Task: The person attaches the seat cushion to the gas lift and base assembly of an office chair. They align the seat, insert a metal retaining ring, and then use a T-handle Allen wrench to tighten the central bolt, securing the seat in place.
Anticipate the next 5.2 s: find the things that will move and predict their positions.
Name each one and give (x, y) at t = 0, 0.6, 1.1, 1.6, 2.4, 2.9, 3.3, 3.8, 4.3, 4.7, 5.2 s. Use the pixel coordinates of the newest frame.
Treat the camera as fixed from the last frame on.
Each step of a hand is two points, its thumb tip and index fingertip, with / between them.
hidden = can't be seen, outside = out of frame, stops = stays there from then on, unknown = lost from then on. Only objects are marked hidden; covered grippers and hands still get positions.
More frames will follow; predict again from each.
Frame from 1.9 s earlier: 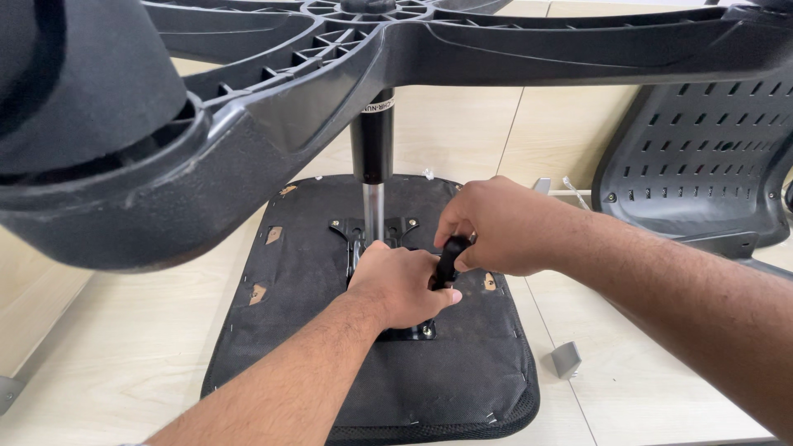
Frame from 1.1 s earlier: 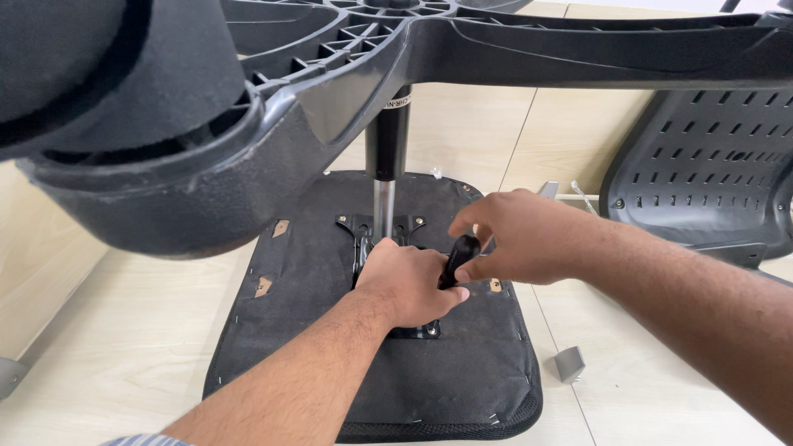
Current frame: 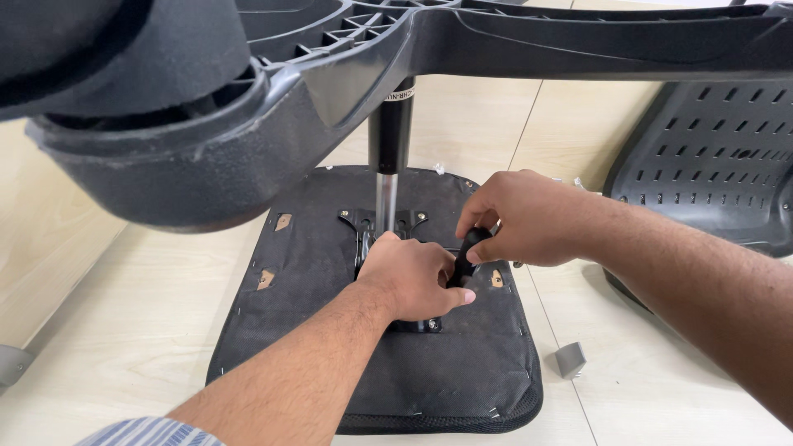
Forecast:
left hand: (470, 299)/(443, 290) (421, 286)/(454, 276) (456, 298)/(450, 277) (440, 291)/(447, 285) (453, 293)/(434, 299) (451, 292)/(431, 299) (456, 295)/(436, 297) (456, 291)/(435, 296) (455, 291)/(429, 298) (453, 295)/(429, 301) (453, 296)/(428, 306)
right hand: (466, 263)/(470, 244) (477, 261)/(478, 239) (468, 253)/(489, 246) (462, 252)/(492, 255) (454, 251)/(487, 256) (459, 257)/(472, 242) (458, 260)/(469, 242) (460, 266)/(461, 256) (459, 267)/(464, 258) (458, 268)/(465, 258) (455, 273)/(460, 264)

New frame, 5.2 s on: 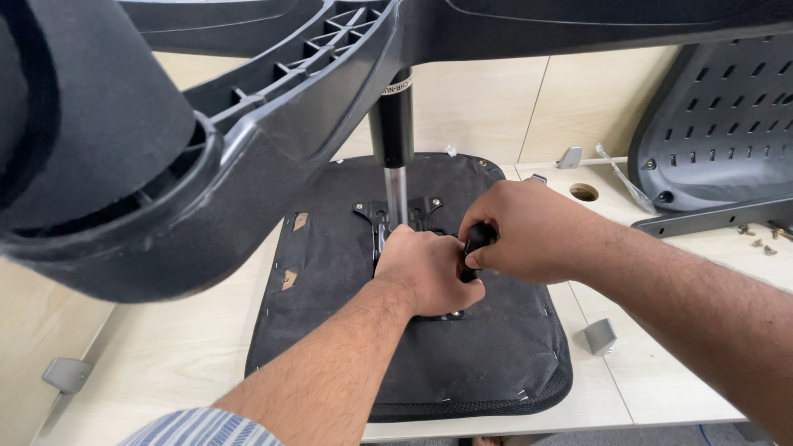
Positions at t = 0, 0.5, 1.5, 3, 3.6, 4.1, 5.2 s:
left hand: (471, 286)/(446, 297) (470, 285)/(443, 297) (473, 295)/(466, 275) (479, 287)/(446, 297) (475, 287)/(448, 295) (476, 285)/(443, 300) (485, 281)/(442, 302)
right hand: (470, 264)/(476, 254) (467, 266)/(475, 255) (480, 259)/(484, 243) (472, 260)/(488, 249) (475, 263)/(486, 257) (471, 256)/(494, 259) (474, 271)/(485, 257)

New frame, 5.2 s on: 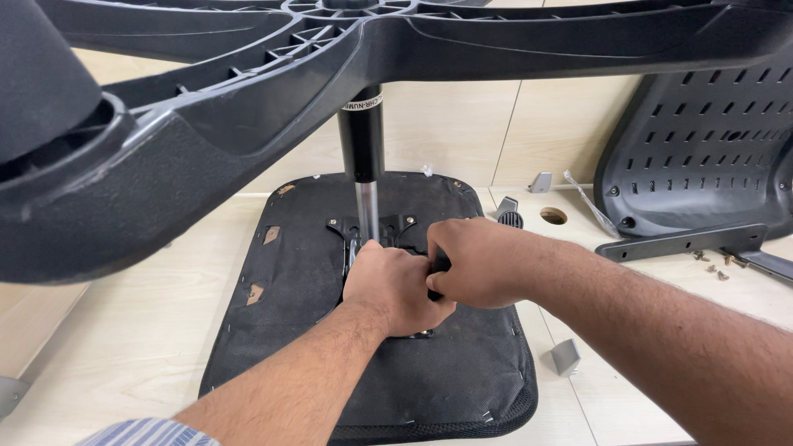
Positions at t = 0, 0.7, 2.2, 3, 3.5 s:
left hand: (449, 296)/(406, 317) (451, 297)/(418, 310) (453, 302)/(418, 305) (448, 306)/(421, 306) (442, 303)/(412, 311)
right hand: (436, 285)/(448, 272) (427, 274)/(445, 272) (432, 267)/(462, 266) (441, 278)/(453, 271) (434, 271)/(452, 271)

